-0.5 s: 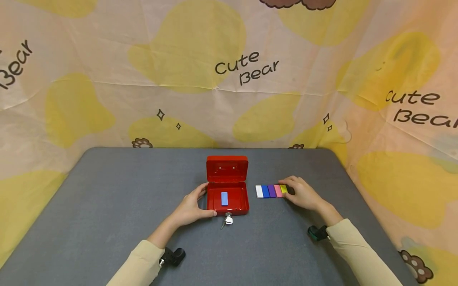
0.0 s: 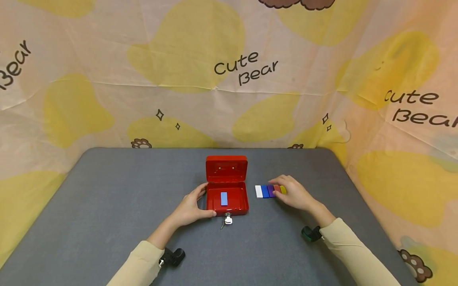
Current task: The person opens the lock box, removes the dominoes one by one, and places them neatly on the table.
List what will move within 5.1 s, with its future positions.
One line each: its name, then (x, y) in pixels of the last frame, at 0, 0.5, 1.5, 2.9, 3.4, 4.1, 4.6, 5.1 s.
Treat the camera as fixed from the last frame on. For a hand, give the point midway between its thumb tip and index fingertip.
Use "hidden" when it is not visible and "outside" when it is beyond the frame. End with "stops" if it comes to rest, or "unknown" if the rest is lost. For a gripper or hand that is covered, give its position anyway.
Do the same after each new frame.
right hand: (269, 188) (255, 190) (231, 190) (219, 198) (218, 199) (218, 199) (218, 198) (221, 196)

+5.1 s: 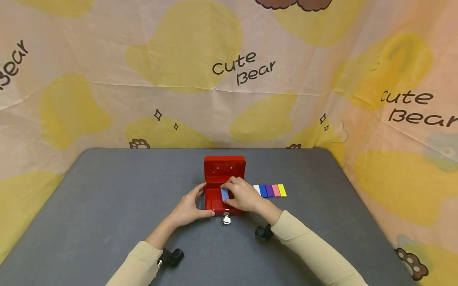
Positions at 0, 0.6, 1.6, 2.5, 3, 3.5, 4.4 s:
light blue domino: (225, 195) (234, 187) (265, 180) (284, 181) (287, 185) (289, 189) (288, 190)
right hand: (220, 195) (230, 188) (261, 180) (280, 181) (283, 184) (284, 187) (284, 189)

